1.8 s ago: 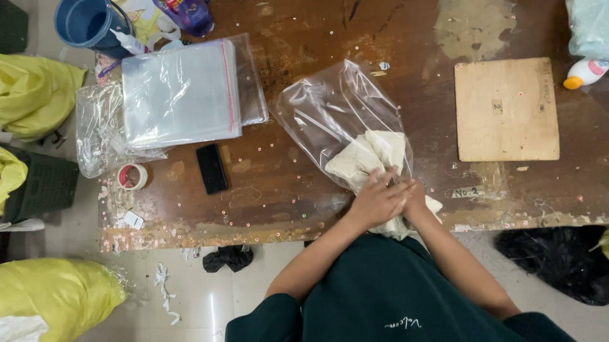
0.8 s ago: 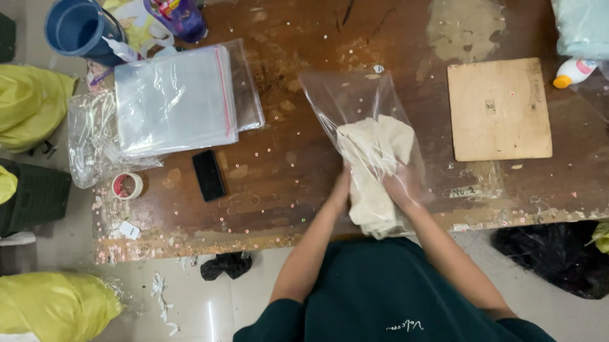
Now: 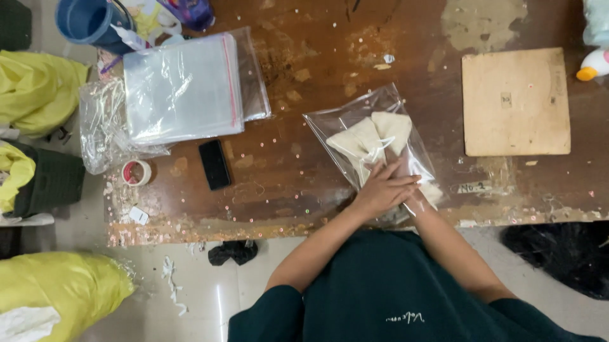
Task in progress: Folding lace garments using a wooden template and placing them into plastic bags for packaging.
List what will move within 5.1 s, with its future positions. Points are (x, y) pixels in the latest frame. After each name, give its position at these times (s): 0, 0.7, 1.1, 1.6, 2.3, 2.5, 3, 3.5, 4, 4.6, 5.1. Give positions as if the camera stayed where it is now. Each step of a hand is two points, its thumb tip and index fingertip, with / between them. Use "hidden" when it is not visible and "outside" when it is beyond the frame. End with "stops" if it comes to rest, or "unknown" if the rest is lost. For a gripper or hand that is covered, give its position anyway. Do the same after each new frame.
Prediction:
folded cream garment: (376, 154) (366, 150) (365, 148) (365, 148) (369, 140) (374, 145) (371, 165) (377, 167) (378, 172) (373, 162) (369, 162)
clear plastic bag: (373, 152) (362, 146) (363, 145) (364, 145) (372, 141) (377, 148) (371, 165) (376, 166) (377, 168) (373, 161) (370, 159)
left hand: (413, 193)/(420, 185) (409, 207)/(411, 186) (394, 208)/(407, 193) (388, 187)/(401, 178) (413, 224)/(417, 218) (376, 189)/(363, 172) (336, 166)/(328, 155) (364, 154)/(352, 143) (367, 160)/(350, 143) (423, 239)/(427, 194) (413, 225)/(411, 226)
right hand: (367, 158)/(385, 153) (370, 146)/(386, 148) (358, 161)/(372, 143) (353, 155)/(368, 139) (363, 155)/(384, 136) (366, 163)/(384, 144) (373, 172)/(389, 149) (372, 193)/(384, 157) (352, 238)/(349, 220) (386, 208)/(380, 189) (376, 198)/(381, 174)

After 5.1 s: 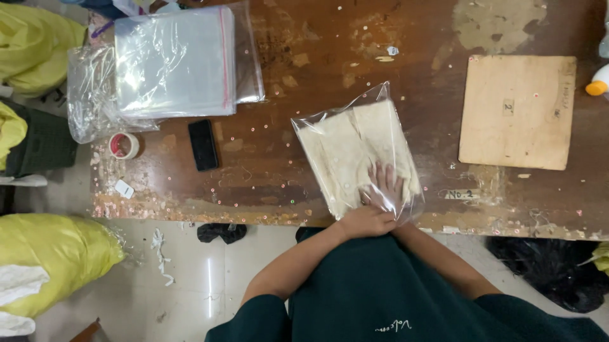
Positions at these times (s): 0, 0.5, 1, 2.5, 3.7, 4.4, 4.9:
folded cream garment: (359, 154) (355, 139) (356, 140) (365, 108) (357, 116) stops
clear plastic bag: (359, 152) (357, 150) (357, 148) (368, 121) (356, 120) stops
left hand: (392, 223)/(390, 224) (365, 169)/(362, 146) (324, 161)/(313, 159) (385, 143)/(373, 124) (376, 182)/(375, 149) (317, 183)/(315, 177) (320, 180)/(324, 180)
right hand: (361, 192)/(369, 168) (377, 181)/(382, 167) (338, 206)/(339, 184) (371, 194)/(366, 185) (373, 182)/(389, 159) (339, 197)/(334, 186) (328, 197)/(331, 193)

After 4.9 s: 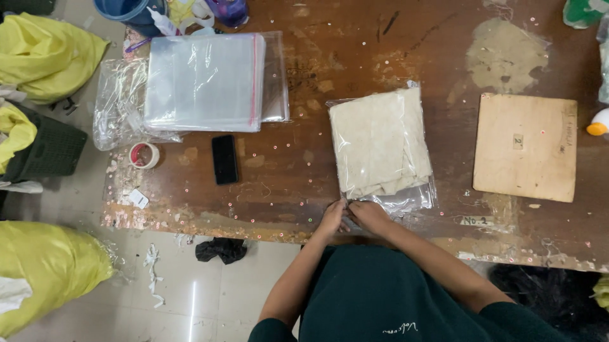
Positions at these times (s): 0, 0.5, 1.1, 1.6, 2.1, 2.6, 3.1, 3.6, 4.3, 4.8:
folded cream garment: (380, 143) (380, 143) (380, 143) (380, 143) (381, 146) (382, 155) (385, 155) (391, 144) (381, 147) (378, 139)
clear plastic bag: (381, 149) (381, 146) (383, 150) (383, 152) (382, 151) (383, 154) (386, 155) (392, 143) (382, 144) (378, 138)
left hand: (344, 201)/(345, 201) (338, 196)/(341, 201) (341, 208)/(346, 205) (343, 211)/(345, 210) (337, 204)/(337, 204) (338, 188)/(334, 191) (344, 188)/(338, 189) (423, 191)/(424, 182) (378, 157)/(378, 137) (377, 152)/(376, 134)
right hand: (350, 218)/(353, 214) (577, 221)/(575, 219) (440, 201)/(431, 187) (428, 205)/(423, 203) (429, 202)/(432, 201) (437, 187)/(436, 191) (417, 201)/(426, 187) (378, 197)/(383, 199) (383, 155)/(384, 139) (380, 150)/(382, 135)

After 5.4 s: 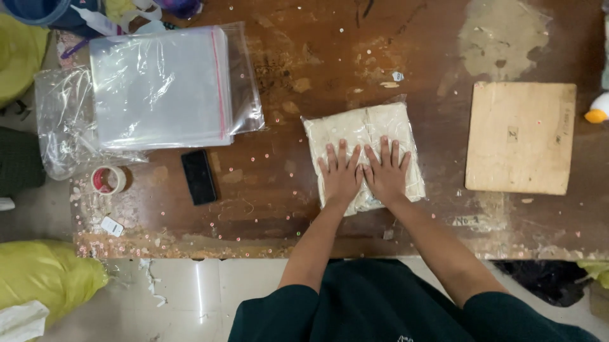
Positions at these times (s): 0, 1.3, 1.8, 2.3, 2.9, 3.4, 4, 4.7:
folded cream garment: (364, 155) outside hidden hidden hidden hidden hidden hidden
clear plastic bag: (364, 155) outside hidden hidden hidden hidden hidden hidden
left hand: (361, 168)/(359, 148) (291, 196)/(290, 188) (312, 210)/(305, 186) (325, 212)/(316, 190) (374, 249)/(377, 227) (362, 263)/(371, 243) (239, 298)/(253, 286) (335, 337)/(351, 324)
right hand: (365, 167)/(366, 148) (323, 12)/(336, 4) (352, 206)/(345, 182) (369, 240)/(366, 215) (389, 261)/(389, 238) (355, 302)/(367, 285) outside/(277, 333) outside

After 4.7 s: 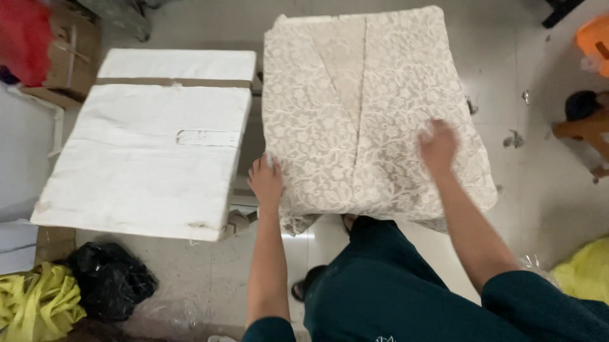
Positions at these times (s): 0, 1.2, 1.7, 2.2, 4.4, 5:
beige floral lace garment: (369, 114) (388, 151) (389, 102) (301, 111) (103, 174) (149, 174)
left hand: (277, 166)/(267, 159) (259, 178)/(263, 168) (302, 255)/(303, 251) (342, 268)/(345, 264) (206, 269)/(208, 267) (244, 229)/(251, 225)
right hand: (419, 138)/(430, 127) (513, 109)/(517, 114) outside outside unknown

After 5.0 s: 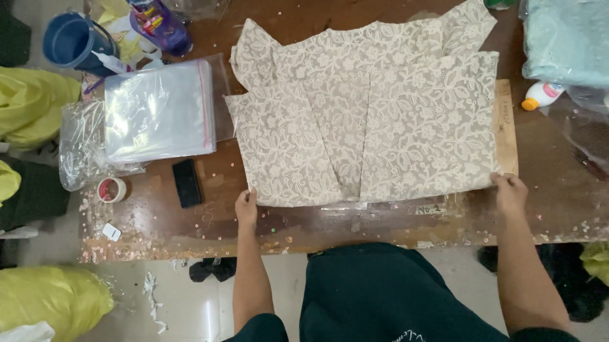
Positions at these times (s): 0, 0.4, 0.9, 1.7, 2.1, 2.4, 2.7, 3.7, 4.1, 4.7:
beige floral lace garment: (366, 114) (371, 123) (369, 131) (368, 126) (368, 126) (368, 126) (368, 126) (358, 133) (356, 131) (363, 123)
square wooden template: (506, 128) (506, 128) (506, 128) (527, 121) (442, 124) (373, 126) (343, 88) (343, 79) stops
left hand: (253, 190)/(257, 196) (259, 209)/(261, 217) (263, 208)/(252, 201) (353, 202)/(348, 181) (345, 197)/(344, 178) (325, 162)/(330, 159) (318, 126)/(307, 120) (251, 207)/(245, 201) (251, 203)/(243, 197) (336, 203)/(347, 186)
right hand: (492, 177)/(496, 186) (496, 196)/(495, 201) (502, 195)/(502, 199) (532, 154)/(563, 168) unknown

